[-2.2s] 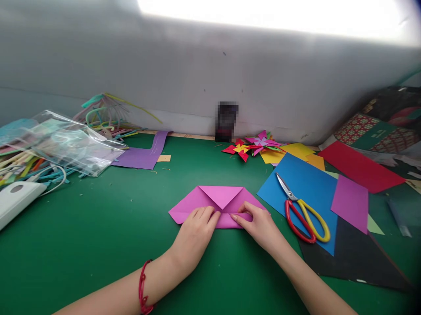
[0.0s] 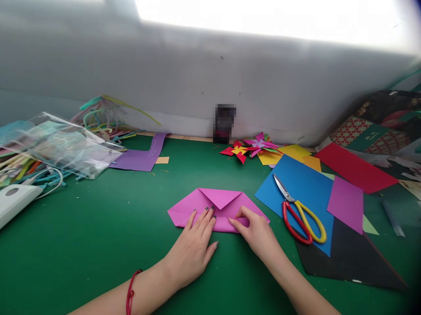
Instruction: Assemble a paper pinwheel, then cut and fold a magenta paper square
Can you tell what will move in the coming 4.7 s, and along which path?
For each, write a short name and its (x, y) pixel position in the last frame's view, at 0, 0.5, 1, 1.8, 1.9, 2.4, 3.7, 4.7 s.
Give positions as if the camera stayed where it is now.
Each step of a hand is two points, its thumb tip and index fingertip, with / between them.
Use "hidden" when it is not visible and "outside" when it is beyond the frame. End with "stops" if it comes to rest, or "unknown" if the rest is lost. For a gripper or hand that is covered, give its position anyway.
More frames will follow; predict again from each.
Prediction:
left hand: (216, 242)/(219, 220) (220, 254)/(225, 222) unknown
right hand: (233, 218)/(238, 223) (233, 219)/(240, 224) (234, 219)/(240, 223) (211, 200)/(212, 184) (211, 201)/(212, 186) (255, 188)/(242, 189) (233, 182)/(219, 188) (228, 186)/(216, 192)

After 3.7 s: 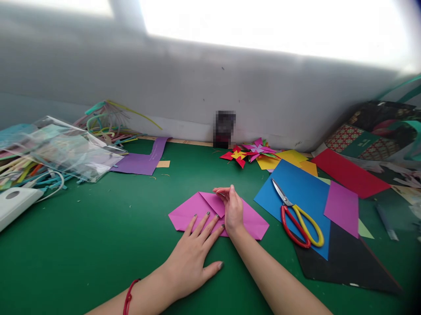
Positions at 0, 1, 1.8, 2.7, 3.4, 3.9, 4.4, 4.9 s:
left hand: (223, 262)/(225, 225) (220, 213)/(222, 196) (219, 213)/(224, 197) (224, 214)/(223, 195) (225, 217)/(224, 198) (209, 208)/(214, 195) stops
right hand: (234, 187)/(220, 192) (229, 190)/(217, 196) (250, 193)/(239, 199) (254, 193)/(243, 202) (228, 197)/(216, 198) (225, 191)/(217, 193) (207, 204)/(199, 195) (218, 202)/(210, 201)

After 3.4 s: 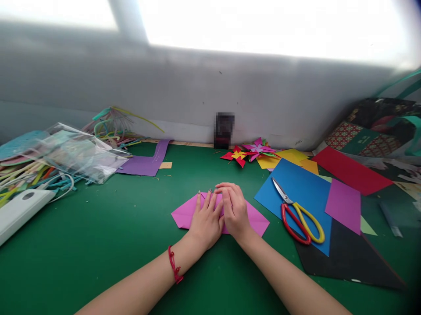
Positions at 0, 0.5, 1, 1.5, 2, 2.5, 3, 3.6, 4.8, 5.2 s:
left hand: (225, 214)/(225, 197) (210, 206)/(215, 194) (212, 210)/(214, 194) (210, 209)/(214, 195) (222, 209)/(224, 206) (230, 207)/(230, 193) (233, 205)/(231, 192) (231, 205)/(228, 190) (221, 212)/(220, 192) (206, 186)/(208, 177)
right hand: (227, 194)/(216, 195) (225, 189)/(217, 191) (208, 202)/(200, 193) (218, 200)/(210, 199) (230, 190)/(226, 188) (232, 190)/(229, 189) (237, 191)/(233, 189) (238, 196)/(230, 190) (232, 202)/(225, 189) (234, 202)/(225, 189)

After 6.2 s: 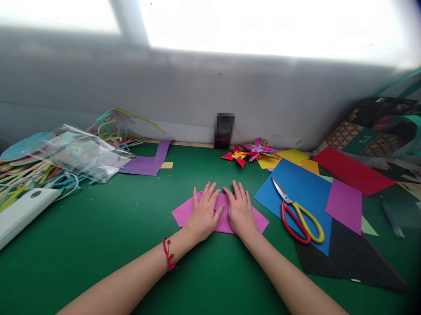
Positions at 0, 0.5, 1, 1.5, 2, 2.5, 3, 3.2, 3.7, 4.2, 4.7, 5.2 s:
left hand: (223, 207)/(221, 190) (218, 239)/(219, 211) (219, 251)/(215, 218) unknown
right hand: (231, 202)/(225, 189) (234, 201)/(225, 189) (234, 201)/(225, 189) (260, 185)/(248, 187) (239, 188)/(228, 185) (220, 204)/(213, 190) (218, 206)/(215, 189) (219, 205)/(216, 189) stops

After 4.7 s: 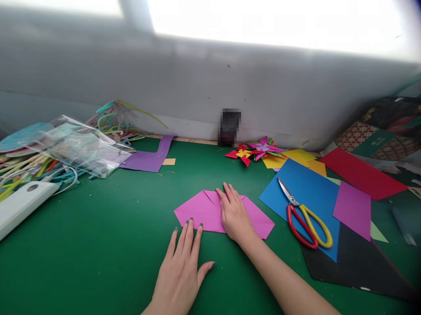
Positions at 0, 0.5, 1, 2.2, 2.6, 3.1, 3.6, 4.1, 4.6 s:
folded magenta paper square: (224, 214) (224, 213) (224, 213) (224, 214) (224, 215) (226, 226) (232, 228) (230, 230) (226, 230)
left hand: (211, 258)/(204, 226) (214, 262)/(202, 227) (209, 259)/(198, 229) (215, 268)/(204, 234) (213, 260)/(203, 228) (211, 257)/(206, 225) (201, 234)/(197, 209) (194, 221)/(199, 211) (195, 218)/(203, 212)

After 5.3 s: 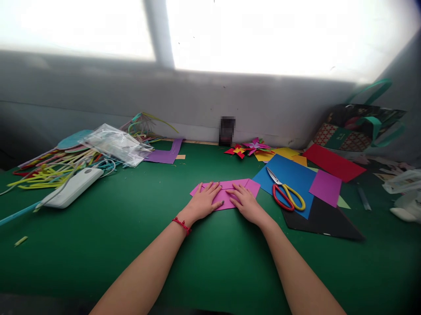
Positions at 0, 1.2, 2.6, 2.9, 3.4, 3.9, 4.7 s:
left hand: (223, 202)/(224, 186) (218, 210)/(229, 207) (218, 196)/(226, 189) (218, 194)/(224, 191) (213, 193)/(217, 191) (210, 192)/(213, 182) (214, 195)/(225, 187)
right hand: (232, 200)/(227, 192) (249, 212)/(232, 198) (238, 194)/(241, 195) (237, 192)/(238, 193) (237, 191)/(244, 196) (240, 187)/(246, 196) (240, 189)/(246, 197)

